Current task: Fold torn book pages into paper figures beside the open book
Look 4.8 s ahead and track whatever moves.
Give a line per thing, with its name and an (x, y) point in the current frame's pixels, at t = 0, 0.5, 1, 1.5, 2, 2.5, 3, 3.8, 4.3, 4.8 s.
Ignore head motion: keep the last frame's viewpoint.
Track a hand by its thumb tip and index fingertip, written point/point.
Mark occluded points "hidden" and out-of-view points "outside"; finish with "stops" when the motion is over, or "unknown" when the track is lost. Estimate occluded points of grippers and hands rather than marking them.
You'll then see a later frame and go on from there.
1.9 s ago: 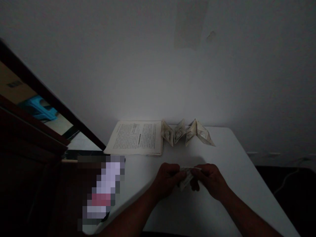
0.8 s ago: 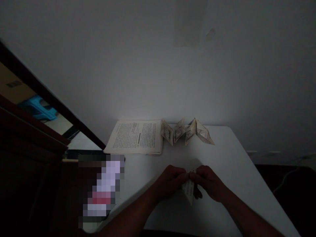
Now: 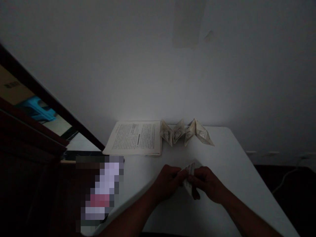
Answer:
folded printed book page: (191, 176) (189, 170) (185, 168) (189, 171) (192, 168) (186, 166) (188, 175) (187, 179) (188, 180) (186, 176)
left hand: (188, 171)/(180, 185) (185, 167)/(179, 182) (183, 164)/(178, 180) (187, 179)/(188, 158) (186, 170)/(187, 168) (184, 165)/(184, 168) (188, 178)/(188, 182) (184, 167)/(180, 176) (184, 165)/(180, 175) (184, 163)/(184, 169)
right hand: (188, 180)/(190, 193) (186, 185)/(192, 198) (186, 182)/(190, 196) (200, 178)/(198, 186) (192, 169)/(190, 178) (192, 168)/(190, 170) (193, 170)/(192, 172) (190, 170)/(196, 180) (192, 167)/(197, 178) (188, 167)/(192, 177)

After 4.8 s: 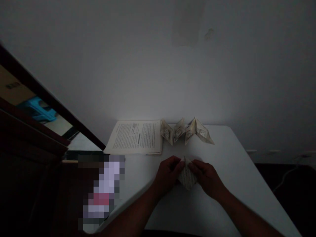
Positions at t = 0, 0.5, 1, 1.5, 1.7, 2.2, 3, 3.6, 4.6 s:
folded printed book page: (187, 174) (188, 170) (187, 175) (188, 174) (188, 175) (189, 175) (189, 177) (187, 178) (185, 166)
left hand: (184, 162)/(184, 168) (186, 164)/(187, 162) (187, 169)/(185, 173) (188, 177)/(183, 175) (188, 178)/(183, 175) (187, 174)/(183, 175) (187, 175)/(181, 176) (184, 170)/(182, 167) (181, 169)/(181, 162)
right hand: (189, 165)/(192, 176) (191, 162)/(188, 169) (188, 168)/(189, 174) (190, 181)/(188, 176) (190, 182)/(188, 177) (186, 179)/(186, 179) (185, 177)/(188, 180) (186, 171)/(185, 174) (193, 172)/(187, 161)

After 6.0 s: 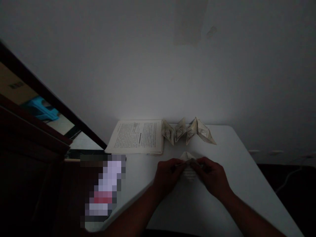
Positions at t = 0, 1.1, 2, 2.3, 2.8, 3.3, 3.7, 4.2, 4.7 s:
folded printed book page: (188, 167) (187, 169) (181, 162) (183, 160) (186, 164) (187, 167) (187, 169) (193, 203) (193, 203)
left hand: (184, 166)/(185, 166) (185, 168)/(179, 174) (185, 166)/(186, 167) (181, 166)/(179, 155) (185, 169)/(185, 168) (185, 168)/(186, 169) (183, 166)/(180, 160) (189, 174)/(188, 171) (182, 200)/(187, 193)
right hand: (192, 164)/(192, 167) (191, 169)/(190, 169) (191, 171)/(186, 162) (194, 167)/(190, 163) (191, 169)/(192, 169) (194, 167)/(193, 167) (192, 168)/(193, 164) (190, 167)/(188, 168) (193, 163)/(192, 165)

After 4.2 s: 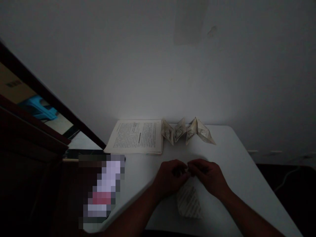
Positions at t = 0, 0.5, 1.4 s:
folded printed book page: (189, 201) (189, 201) (210, 219)
left hand: (189, 175)/(187, 172) (181, 200)/(186, 194) (194, 220)/(207, 209)
right hand: (189, 167)/(188, 169) (192, 163)/(192, 165) (195, 159)/(193, 161)

